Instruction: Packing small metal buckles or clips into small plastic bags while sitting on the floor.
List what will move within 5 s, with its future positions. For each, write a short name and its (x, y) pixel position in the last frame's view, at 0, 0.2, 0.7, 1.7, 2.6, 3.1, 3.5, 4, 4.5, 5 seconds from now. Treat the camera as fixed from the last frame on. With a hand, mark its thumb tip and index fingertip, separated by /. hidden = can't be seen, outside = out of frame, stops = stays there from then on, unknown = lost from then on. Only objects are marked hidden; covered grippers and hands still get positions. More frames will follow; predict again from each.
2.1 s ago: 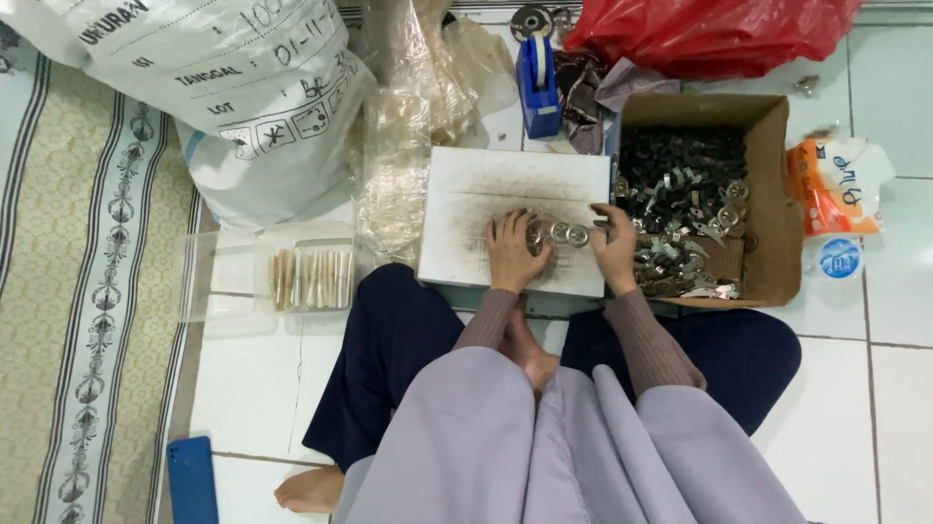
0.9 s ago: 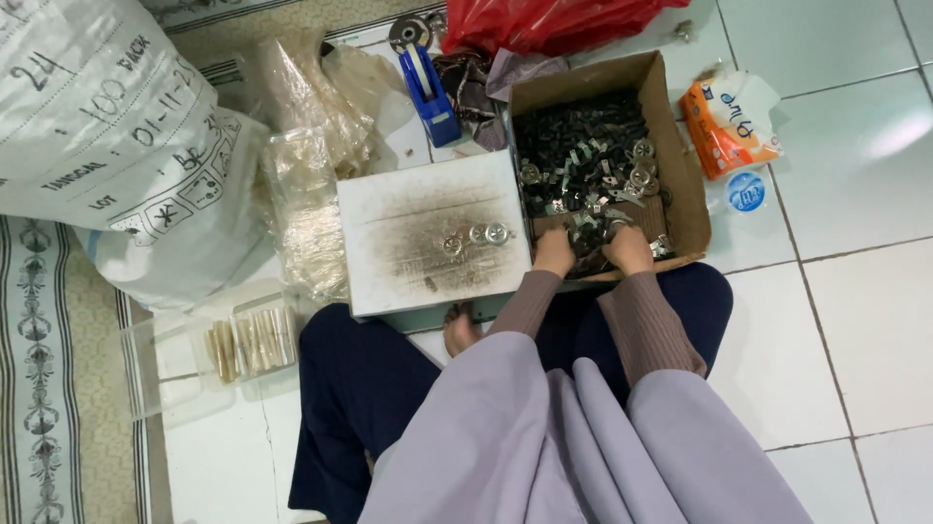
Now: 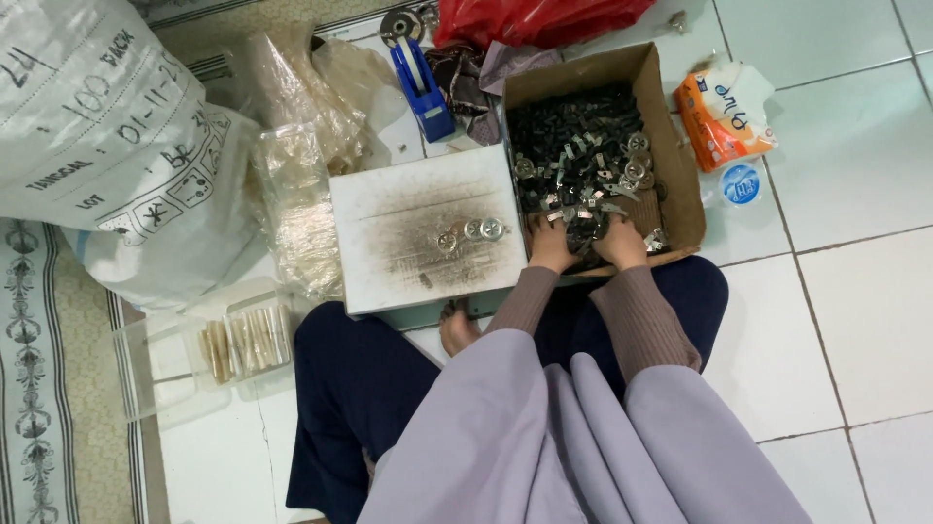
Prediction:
round metal buckle: (523, 167) (523, 167) (523, 167) (523, 167) (523, 167) (523, 167) (523, 167) (527, 169) (532, 183) (538, 188)
left hand: (576, 256)/(557, 220) (575, 256)/(555, 222) (569, 252)/(562, 223) (578, 239)/(567, 215) (562, 198)/(559, 197) (568, 207)/(566, 200) (560, 195)/(537, 173) (545, 203)/(534, 164) (551, 208)/(548, 189) (555, 196)/(552, 195)
right hand: (596, 243)/(614, 219) (597, 239)/(617, 218) (598, 242)/(614, 222) (601, 241)/(600, 222) (608, 196)/(613, 189) (609, 197)/(611, 190) (593, 206)/(601, 193) (583, 216)/(589, 205) stops

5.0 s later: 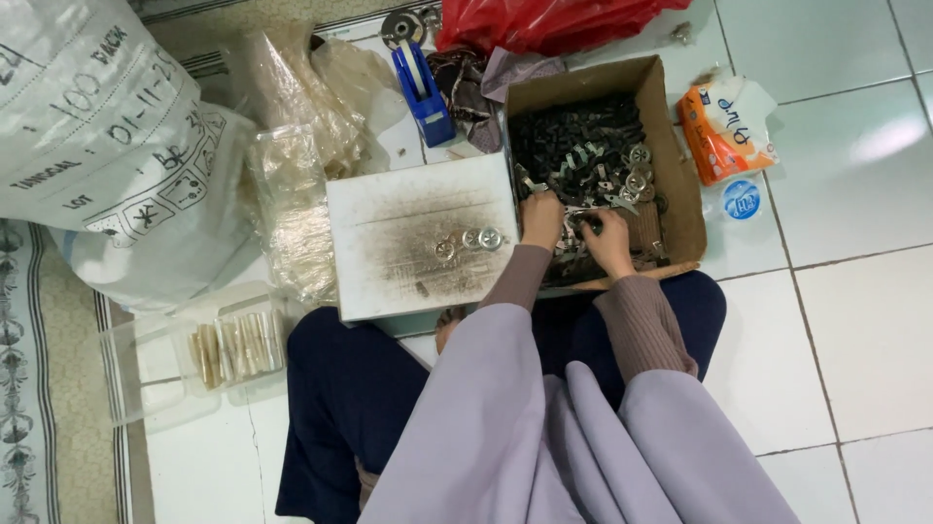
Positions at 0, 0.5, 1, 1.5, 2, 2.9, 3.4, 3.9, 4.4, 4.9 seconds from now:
round metal buckle: (535, 196) (472, 235) (454, 250) hidden hidden hidden hidden hidden hidden hidden
left hand: (552, 205)/(550, 204) (481, 237)/(478, 230) (454, 269)/(440, 241) (502, 236)/(498, 212) (600, 227)/(599, 196) (593, 216)/(600, 206) (536, 234)/(533, 232) (461, 264)/(447, 239) (478, 250)/(469, 226) (578, 240)/(576, 211)
right hand: (581, 222)/(587, 211) (571, 222)/(572, 207) (472, 267)/(475, 239) (548, 218)/(556, 195) (625, 210)/(645, 183) (610, 218)/(603, 200) (550, 227)/(548, 225) (472, 250)/(464, 245) (523, 222)/(519, 207) (590, 225)/(613, 193)

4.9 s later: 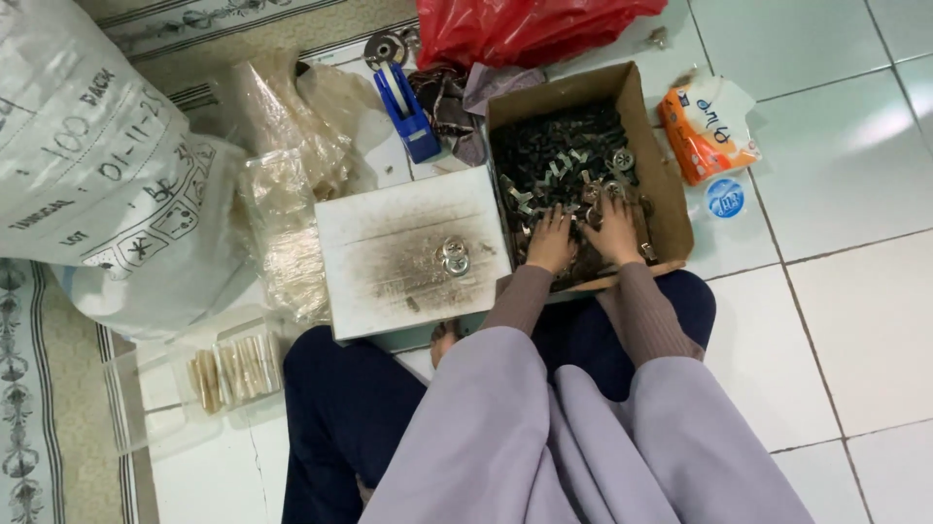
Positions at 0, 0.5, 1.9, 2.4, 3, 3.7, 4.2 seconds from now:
left hand: (572, 242)/(568, 213) (571, 231)/(572, 211) (452, 265)/(442, 241) (515, 242)/(503, 212) (539, 237)/(540, 231) (481, 240)/(480, 226) (463, 267)/(442, 242)
right hand: (583, 226)/(604, 194) (580, 226)/(580, 217) (461, 265)/(449, 251) (519, 226)/(525, 202) (563, 242)/(552, 226) (504, 243)/(497, 236) (475, 262)/(462, 244)

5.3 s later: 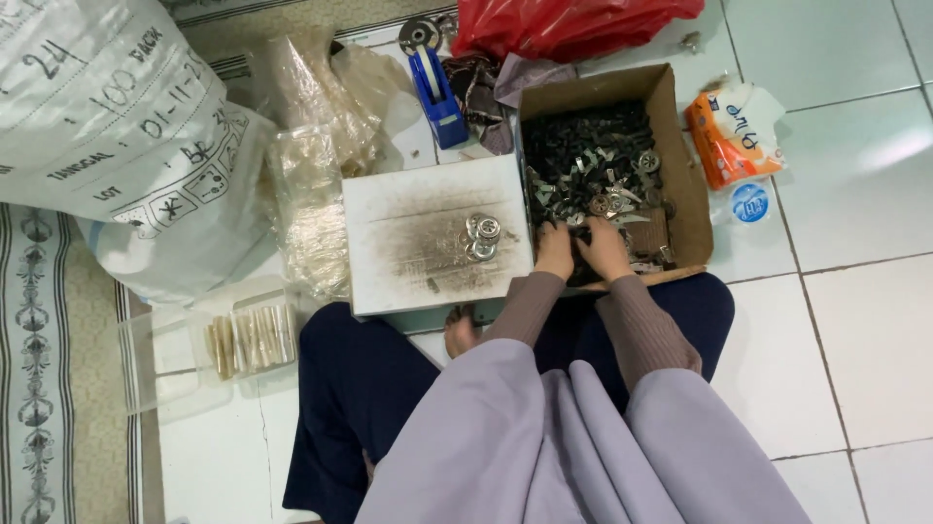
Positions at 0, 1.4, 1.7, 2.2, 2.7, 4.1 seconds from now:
left hand: (558, 250)/(560, 231) (483, 248)/(473, 223) (544, 226)/(527, 193) (588, 241)/(587, 220) (589, 215)/(592, 207) (349, 257)/(325, 243)
right hand: (579, 239)/(585, 222) (501, 250)/(493, 227) (579, 210)/(587, 189) (597, 222)/(608, 203) (599, 218)/(600, 207) (405, 268)/(398, 245)

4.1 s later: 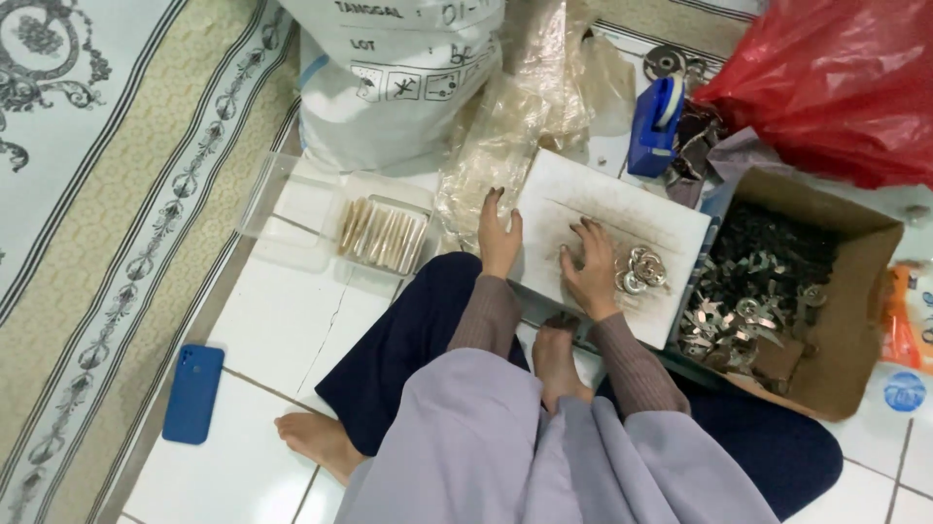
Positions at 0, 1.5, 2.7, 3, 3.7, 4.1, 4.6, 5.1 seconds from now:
small clear plastic bag: hidden (520, 196) (563, 213) (583, 212) (592, 216) (589, 221) (585, 227) (586, 234)
handful of round metal buckles: (641, 269) (641, 269) (634, 269) (638, 262) (673, 243) (664, 252) (676, 248) (692, 247)
left hand: (516, 210)/(503, 187) (546, 242)/(533, 226) (534, 213)/(518, 195) (573, 216)/(560, 197) (621, 241)/(611, 233) (627, 252)/(621, 240) (630, 259)/(625, 247) (626, 246)/(622, 239)
right hand: (562, 248)/(571, 224) (548, 229)/(546, 235) (631, 269)/(639, 252) (649, 264)/(653, 245) (680, 255)/(674, 218) (642, 259)/(657, 239) (652, 240)/(668, 245) (673, 235)/(676, 235)

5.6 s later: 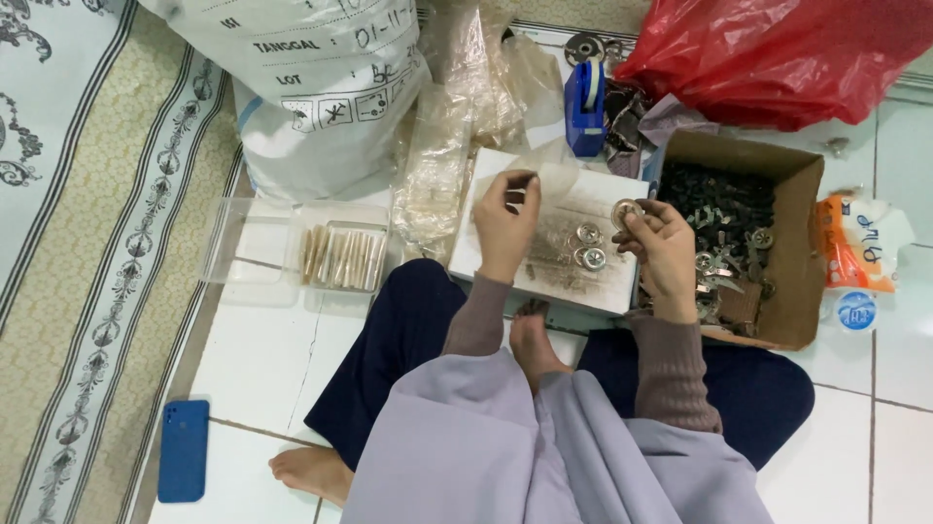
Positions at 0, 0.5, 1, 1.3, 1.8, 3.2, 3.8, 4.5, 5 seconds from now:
small clear plastic bag: (536, 182) (527, 228) (542, 212) (505, 173) (524, 231) (516, 246) (536, 211) (505, 216) (495, 252)
handful of round metal buckles: (628, 214) (615, 216) (629, 210) (629, 212) (611, 230) (613, 235) (633, 222) hidden hidden
left hand: (536, 182)/(531, 177) (587, 232)/(582, 223) (532, 206)/(528, 201) (501, 176)/(498, 171) (585, 237)/(579, 232) (582, 237)/(576, 231) (542, 201)/(538, 197) (484, 199)/(481, 193) (549, 219)/(545, 214)
right hand: (632, 215)/(639, 202) (625, 204)/(624, 208) (648, 204)/(640, 208) (643, 211)/(639, 211) (601, 223)/(608, 211) (604, 232)/(612, 226) (637, 226)/(645, 214) (582, 250)/(577, 220) (579, 259)/(585, 240)

